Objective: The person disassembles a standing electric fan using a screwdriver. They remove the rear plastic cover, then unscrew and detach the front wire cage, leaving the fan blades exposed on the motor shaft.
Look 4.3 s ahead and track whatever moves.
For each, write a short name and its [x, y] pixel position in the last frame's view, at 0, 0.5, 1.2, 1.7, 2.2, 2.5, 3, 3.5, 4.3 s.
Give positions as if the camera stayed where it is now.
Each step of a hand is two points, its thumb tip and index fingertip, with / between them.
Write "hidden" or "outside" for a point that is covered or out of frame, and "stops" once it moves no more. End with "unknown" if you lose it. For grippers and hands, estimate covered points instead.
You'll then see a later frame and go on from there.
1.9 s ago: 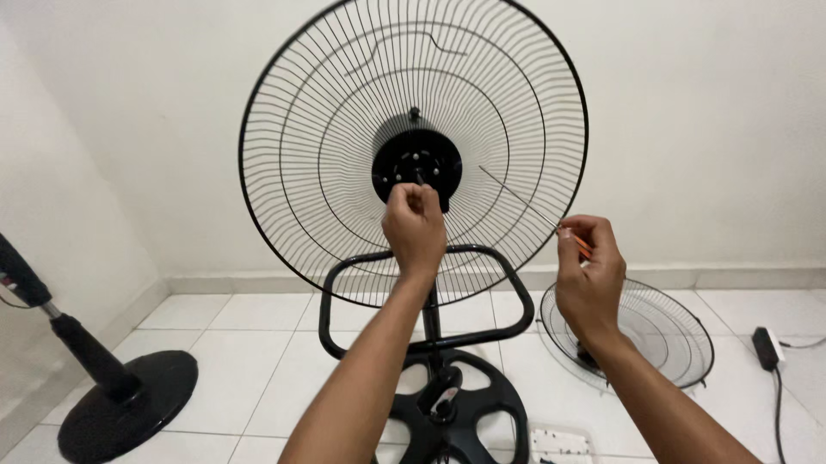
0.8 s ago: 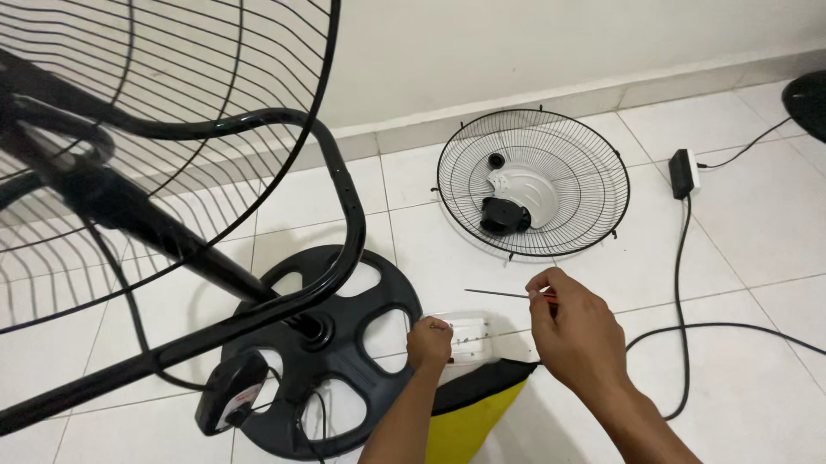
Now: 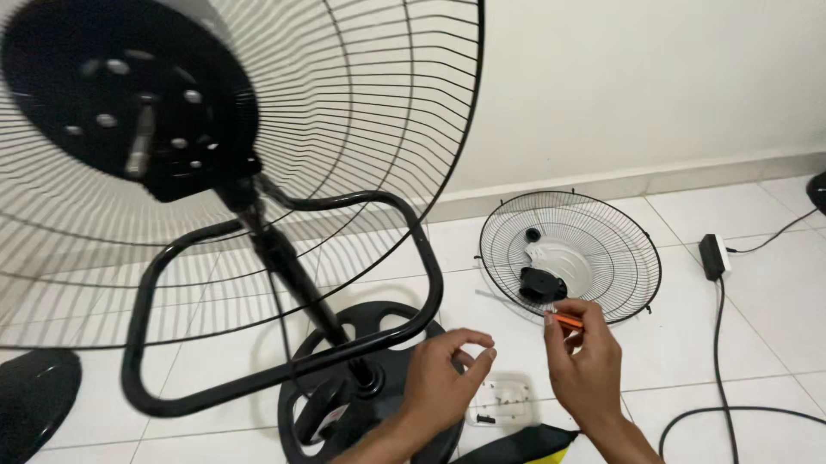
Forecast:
orange-handled screwdriver: [537, 309] [428, 239] outside outside outside outside outside outside outside
black rear wire cage with mounting ring: [148, 97] [148, 97] [148, 97] [154, 60] [175, 62] [175, 66] [172, 63] [174, 60] [165, 58]
left hand: [491, 350]/[487, 340] [99, 272]/[91, 245] outside outside outside outside outside outside outside
right hand: [546, 315]/[557, 305] [461, 259]/[499, 253] [14, 311]/[21, 269] [21, 303]/[3, 280] [34, 301]/outside outside [17, 299]/outside outside outside

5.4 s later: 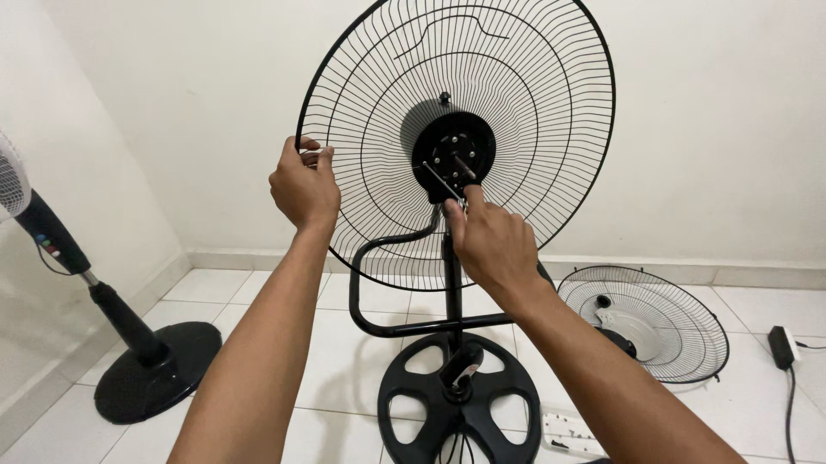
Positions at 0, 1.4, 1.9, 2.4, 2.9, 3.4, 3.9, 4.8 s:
orange-handled screwdriver: [454, 195] [456, 193] [454, 190] [453, 193] [454, 189] [447, 188] [449, 192] [497, 202]
left hand: [328, 152]/[318, 153] [326, 154]/[316, 156] [326, 154]/[315, 154] [324, 159]/[300, 152] [328, 161]/[281, 142] [314, 156]/[296, 141] [313, 146]/[314, 147] [311, 148]/[312, 147]
right hand: [460, 212]/[471, 208] [466, 200]/[471, 201] [460, 201]/[467, 201] [460, 198]/[467, 204] [460, 199]/[466, 200] [450, 200]/[459, 201] [453, 200]/[461, 196] [503, 215]/[510, 209]

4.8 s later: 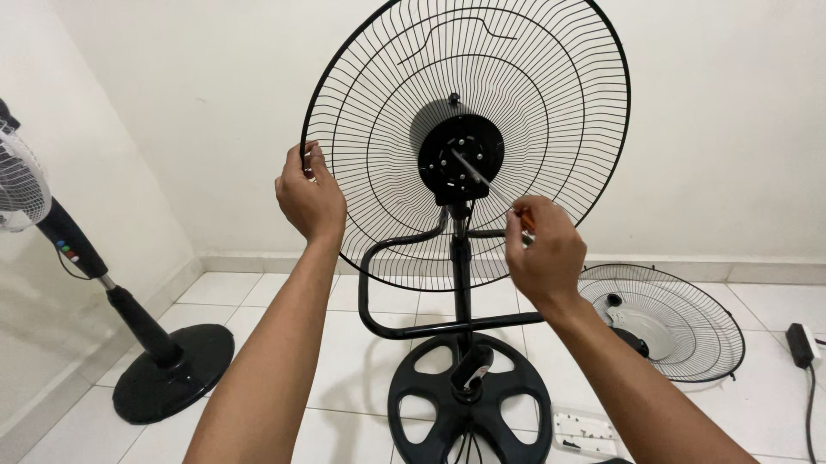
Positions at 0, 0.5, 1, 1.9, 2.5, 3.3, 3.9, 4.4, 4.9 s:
orange-handled screwdriver: [503, 200] [451, 182] [427, 162] [409, 179] [414, 172] [414, 191] [517, 212] [631, 340] [618, 416]
black rear wire cage with mounting ring: [462, 143] [464, 148] [472, 150] [470, 152] [469, 151] [466, 153] [469, 161] stops
left hand: [316, 149]/[317, 149] [328, 150]/[328, 156] [332, 152]/[333, 158] [335, 153]/[333, 159] [334, 154]/[334, 160] [334, 158]/[330, 164] [398, 192]/[362, 178] [565, 351]/[557, 350] [561, 387]/[557, 384]
right hand: [510, 213]/[517, 207] [453, 206]/[458, 207] [432, 172]/[438, 184] [430, 177]/[438, 174] [430, 173]/[438, 179] [437, 187]/[443, 185] [522, 211]/[529, 211] [621, 347]/[625, 351] [606, 429]/[606, 427]

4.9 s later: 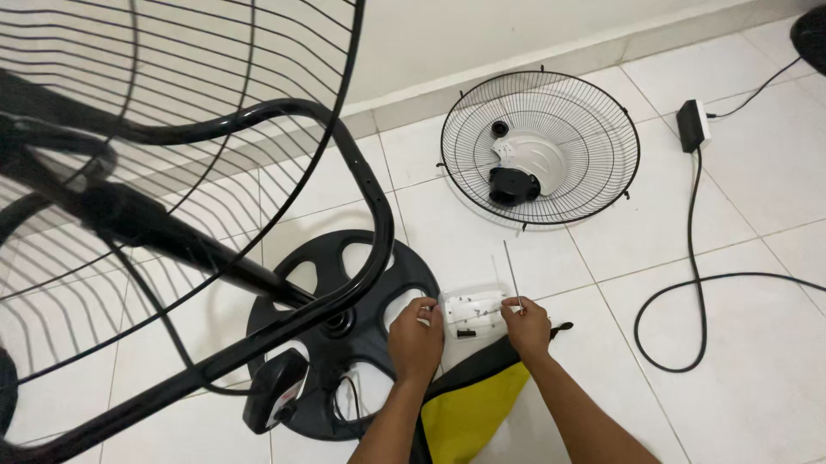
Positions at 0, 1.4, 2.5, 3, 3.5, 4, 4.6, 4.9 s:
orange-handled screwdriver: [516, 289] outside outside outside outside outside outside outside
black rear wire cage with mounting ring: [97, 135] [97, 135] outside outside outside outside outside outside
right hand: [505, 309]/[506, 304] [31, 326]/[50, 275] outside outside outside outside outside outside

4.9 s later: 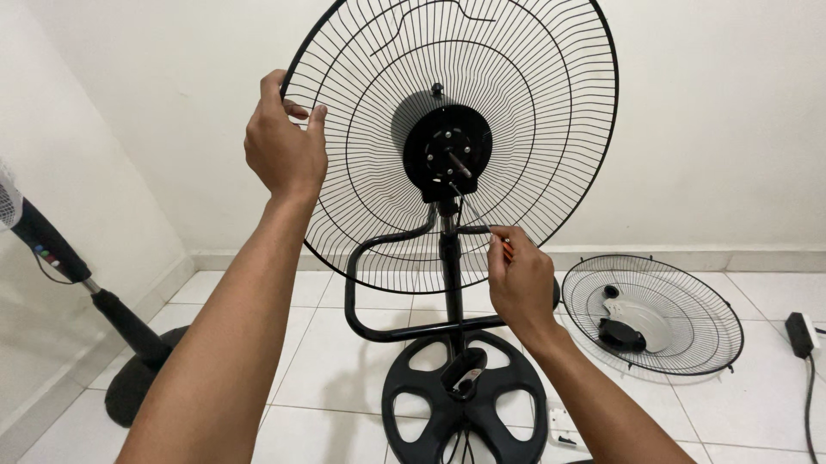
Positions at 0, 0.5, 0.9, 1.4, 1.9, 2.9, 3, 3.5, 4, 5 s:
orange-handled screwdriver: [488, 231] [488, 227] [489, 222] [483, 222] [469, 216] [489, 218] [488, 220] [492, 209] [481, 209] [484, 215]
left hand: [318, 113]/[285, 81] [320, 113]/[285, 81] [308, 149]/[263, 121] [298, 180]/[310, 180] [304, 171]/[317, 173] [306, 171]/[317, 171] stops
right hand: [493, 237]/[490, 235] [495, 235]/[492, 234] [494, 228]/[494, 223] [490, 228]/[486, 228] [479, 238]/[476, 220] [499, 216]/[495, 226] [495, 221]/[496, 227] [504, 200]/[505, 217] [483, 212]/[488, 208] [488, 223]/[491, 217]

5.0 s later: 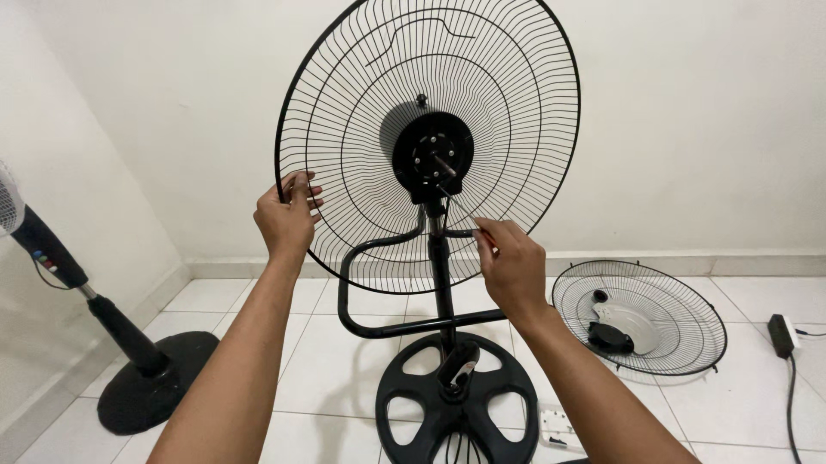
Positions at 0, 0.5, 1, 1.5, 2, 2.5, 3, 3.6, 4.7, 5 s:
orange-handled screwdriver: [474, 222] [476, 222] [474, 225] [476, 223] [480, 223] [516, 246] [538, 257] [711, 242] [756, 381] [724, 373]
black rear wire cage with mounting ring: [431, 143] [431, 142] [431, 144] [428, 146] [428, 145] [441, 161] [451, 169] [550, 153] [643, 311] [648, 313]
left hand: [302, 174]/[311, 175] [303, 178]/[313, 177] [302, 178]/[311, 178] [299, 179]/[309, 179] [293, 177]/[303, 178] [311, 196]/[321, 199] [321, 205]/[330, 206] [387, 220]/[396, 216] [572, 348]/[558, 341] [569, 361]/[562, 355]
right hand: [477, 229]/[480, 224] [489, 237]/[487, 226] [481, 235]/[480, 230] [483, 234]/[484, 223] [487, 234]/[489, 228] [524, 246]/[524, 242] [541, 256]/[543, 255] [693, 253]/[680, 259] [730, 370]/[723, 380] [697, 363]/[696, 377]

